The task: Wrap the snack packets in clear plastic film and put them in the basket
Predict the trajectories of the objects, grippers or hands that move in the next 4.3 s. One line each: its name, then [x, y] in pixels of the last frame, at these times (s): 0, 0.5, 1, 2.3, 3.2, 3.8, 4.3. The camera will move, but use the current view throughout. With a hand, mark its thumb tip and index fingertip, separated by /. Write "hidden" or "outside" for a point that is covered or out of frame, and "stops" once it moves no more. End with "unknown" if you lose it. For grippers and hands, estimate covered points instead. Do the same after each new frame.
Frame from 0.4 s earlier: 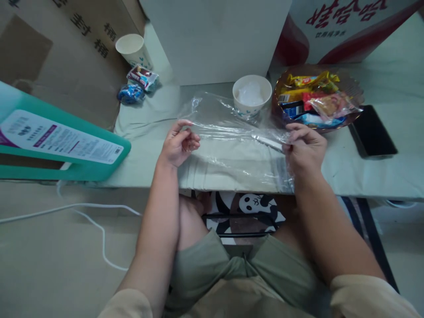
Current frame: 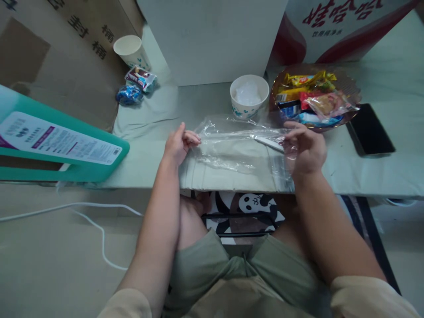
clear plastic film: [240, 148] [231, 142] [231, 150] [228, 148] [240, 155] [231, 146] [230, 160]
left hand: [188, 120]/[193, 140] [198, 144]/[191, 125] [200, 135]/[191, 134] [199, 128]/[212, 117] [219, 150]/[224, 150] [218, 137]/[219, 141] [225, 146]/[216, 126]
right hand: [302, 127]/[289, 140] [264, 143]/[278, 118] [268, 149]/[268, 125] [236, 164]/[240, 164] [255, 150]/[252, 154] [244, 162]/[237, 161] [239, 159]/[240, 147]

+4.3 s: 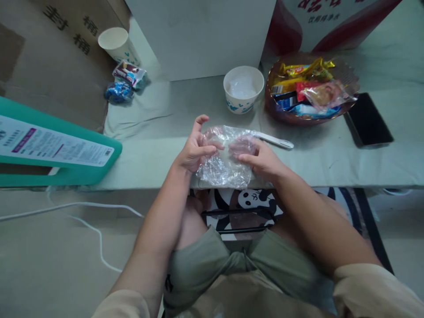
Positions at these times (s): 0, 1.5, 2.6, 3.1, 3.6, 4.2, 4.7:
clear plastic film: [227, 157] [234, 143] hidden hidden hidden hidden hidden
green and white snack packets: [129, 74] [129, 74] [129, 74] [129, 74] [124, 74] [176, 106] [214, 134]
left hand: [220, 143]/[211, 122] [228, 133]/[226, 133] [248, 87]/[244, 91] [162, 95]/[160, 89] [162, 76]/[153, 78] [181, 115]/[187, 106] [191, 122]/[198, 118]
right hand: [236, 155]/[236, 143] [254, 145]/[244, 141] [234, 148]/[229, 153] [226, 151]/[222, 155] [213, 152]/[210, 158] [224, 148]/[220, 149] [268, 144]/[264, 135]

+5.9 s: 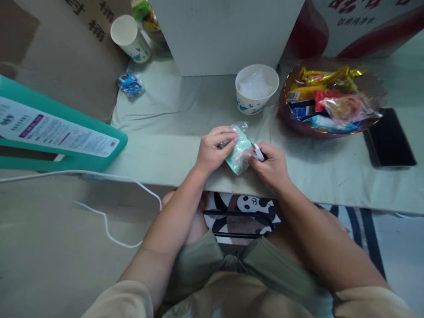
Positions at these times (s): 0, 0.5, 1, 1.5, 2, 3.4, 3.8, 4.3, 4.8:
green and white snack packets: [238, 148] [246, 146] [246, 162] [247, 151] [241, 150] [239, 128] [226, 125] [222, 134] [241, 160]
white utility knife: [258, 152] [264, 144] [264, 141] [280, 139] [254, 155] [252, 138] [241, 144] [263, 140] [274, 143]
left hand: [235, 140]/[239, 139] [253, 161]/[244, 153] [245, 155]/[244, 148] [243, 155]/[240, 149] [240, 153]/[240, 148] [240, 140]/[233, 141] [221, 128]/[214, 128] [213, 127]/[198, 123] [212, 136]/[209, 136]
right hand: [244, 155]/[247, 158] [248, 147]/[258, 147] [249, 150]/[251, 147] [263, 142]/[260, 143] [242, 160]/[242, 142] [251, 142]/[244, 157] [241, 150]/[240, 163] [265, 146]/[264, 146] [261, 150]/[260, 136]

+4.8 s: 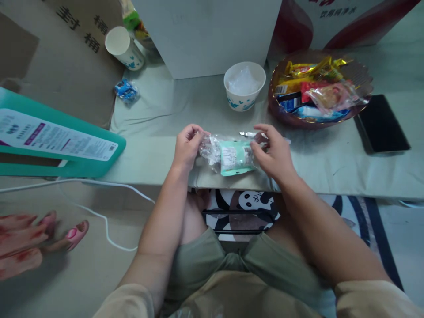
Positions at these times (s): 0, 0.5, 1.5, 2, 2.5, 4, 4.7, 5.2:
clear plastic film: [211, 150] [204, 148] [219, 175] [199, 147] [213, 136] [210, 148] [231, 138] [221, 149]
green and white snack packets: [232, 155] [230, 153] [219, 154] [238, 144] hidden [299, 74] stops
left hand: [203, 134]/[201, 135] [192, 134]/[186, 128] [207, 150]/[202, 154] [196, 136]/[197, 148] [191, 123]/[193, 130] [173, 122]/[184, 137] [186, 119]/[189, 136] [154, 124]/[174, 143]
right hand: [251, 144]/[250, 131] [263, 147]/[255, 142] [223, 171]/[225, 141] [226, 163]/[247, 119] unknown

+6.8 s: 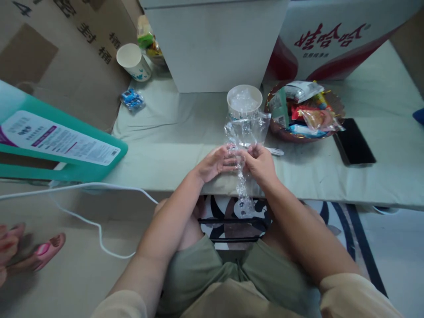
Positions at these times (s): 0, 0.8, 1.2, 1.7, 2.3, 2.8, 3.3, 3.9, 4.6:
clear plastic film: [244, 150] [244, 157] [241, 153] [235, 161] [234, 168] [237, 160] [229, 152] [233, 151] [210, 136]
left hand: [228, 145]/[236, 147] [243, 160]/[231, 141] [221, 149]/[218, 141] [224, 152]/[228, 145] [224, 146]/[219, 155] [226, 153]/[223, 148] [221, 145]/[218, 143] [215, 151]/[213, 140] [217, 138]/[209, 138]
right hand: [238, 151]/[249, 154] [246, 155]/[249, 156] [253, 146]/[260, 149] [245, 156]/[245, 150] [252, 153]/[251, 159] [253, 149]/[258, 146] [239, 160]/[244, 153] [244, 158]/[253, 145] [252, 148]/[247, 152]

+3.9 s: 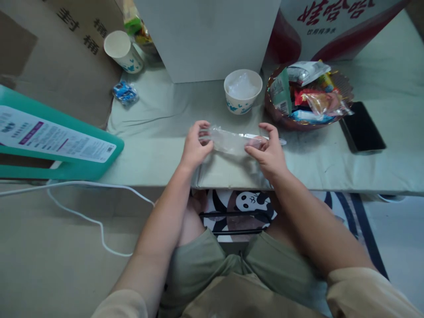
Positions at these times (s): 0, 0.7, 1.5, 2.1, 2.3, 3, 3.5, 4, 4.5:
clear plastic film: [232, 142] [206, 127] hidden hidden hidden hidden hidden hidden hidden
blue snack packets in film: [125, 93] [125, 93] [125, 93] [125, 93] [125, 93] [143, 97] [207, 115] [212, 123] [224, 138]
white utility knife: [262, 139] [262, 139] [262, 139] [262, 139] [262, 139] [262, 139] [257, 138] [252, 138] [237, 135]
left hand: [212, 143]/[210, 132] [214, 129]/[206, 129] [247, 98]/[251, 97] [173, 87]/[174, 90] [151, 111]/[136, 96] [163, 108]/[157, 102] [201, 110]/[200, 106] [217, 135]/[208, 122] [219, 145]/[217, 119]
right hand: [244, 148]/[253, 135] [251, 138]/[246, 142] [242, 145]/[232, 149] [232, 141]/[228, 147] [213, 143]/[212, 151] [216, 142]/[215, 149] [264, 144]/[257, 138] [264, 142]/[258, 140] [249, 141]/[239, 139]

